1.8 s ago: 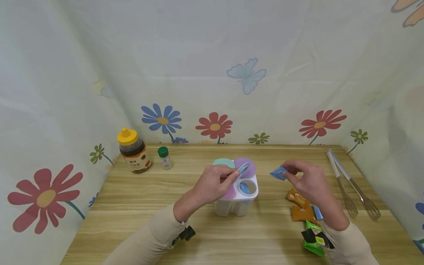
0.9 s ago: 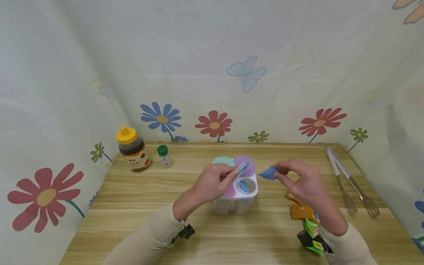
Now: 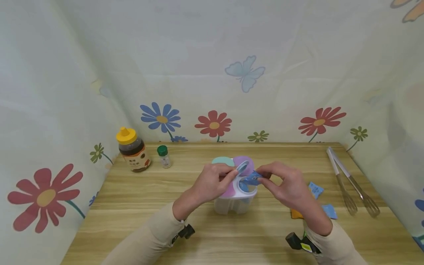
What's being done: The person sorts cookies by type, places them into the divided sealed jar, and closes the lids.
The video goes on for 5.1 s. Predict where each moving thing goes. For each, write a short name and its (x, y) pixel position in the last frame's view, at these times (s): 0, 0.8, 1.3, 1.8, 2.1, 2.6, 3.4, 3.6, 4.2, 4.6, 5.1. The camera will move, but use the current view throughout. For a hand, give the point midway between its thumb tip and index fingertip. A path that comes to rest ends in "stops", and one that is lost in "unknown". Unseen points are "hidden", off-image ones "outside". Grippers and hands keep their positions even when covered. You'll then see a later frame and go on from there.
blue cookie packet: (251, 179) (246, 183) stops
right hand: (252, 177) (246, 180) (243, 182) (241, 184) (241, 187) (243, 187) (249, 180) (254, 177) (265, 174) (272, 172) (281, 170)

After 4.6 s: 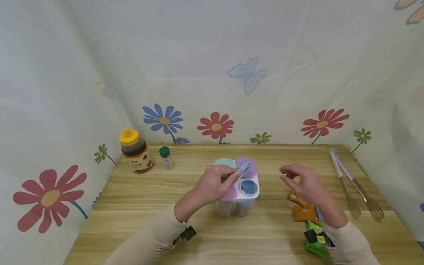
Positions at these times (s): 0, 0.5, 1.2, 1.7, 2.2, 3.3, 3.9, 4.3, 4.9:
right hand: (274, 173) (283, 172) (298, 176) (305, 182) (308, 187) (309, 189) (308, 191) (309, 190) (313, 188)

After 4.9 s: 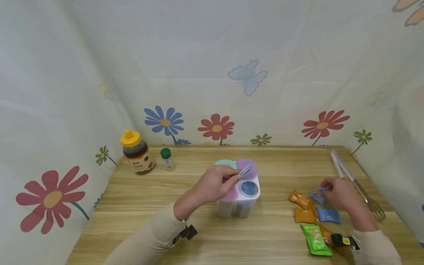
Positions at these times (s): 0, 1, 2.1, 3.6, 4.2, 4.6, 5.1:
blue cookie packet: (319, 195) (292, 178) (269, 180) (249, 184) (248, 186) stops
right hand: (314, 189) (290, 173) (270, 175) (251, 179) (248, 182) (244, 187) (244, 192)

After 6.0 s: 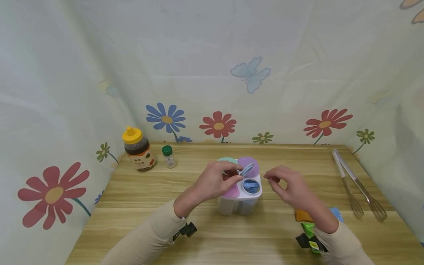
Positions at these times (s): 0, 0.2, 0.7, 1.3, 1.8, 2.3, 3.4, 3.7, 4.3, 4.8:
blue cookie packet: (337, 214) (337, 214) (337, 214) (337, 214) (337, 214) (337, 214) (324, 214) (323, 212) stops
right hand: (261, 179) (266, 179) (278, 178) (288, 180) (297, 184) (305, 191) (318, 205) stops

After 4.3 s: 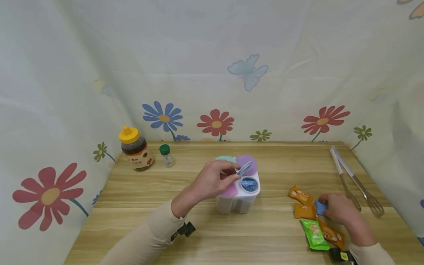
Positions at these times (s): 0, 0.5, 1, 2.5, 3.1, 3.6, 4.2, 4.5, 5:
blue cookie packet: (321, 208) (323, 207) (324, 206) (316, 195) (308, 190) (300, 187) (292, 182) (289, 180) (284, 180)
right hand: (314, 205) (315, 204) (318, 204) (311, 190) (303, 184) (297, 182) (289, 178) (286, 176) (282, 177)

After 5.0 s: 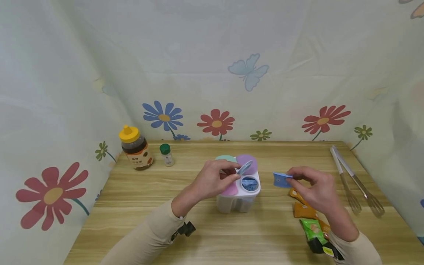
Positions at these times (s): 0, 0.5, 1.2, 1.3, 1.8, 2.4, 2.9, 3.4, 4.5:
blue cookie packet: (283, 180) (279, 178) (264, 179) (262, 179) (254, 180) (250, 183) stops
right hand: (282, 177) (278, 176) (264, 177) (262, 177) (255, 178) (248, 182) (246, 185) (245, 188) (260, 180)

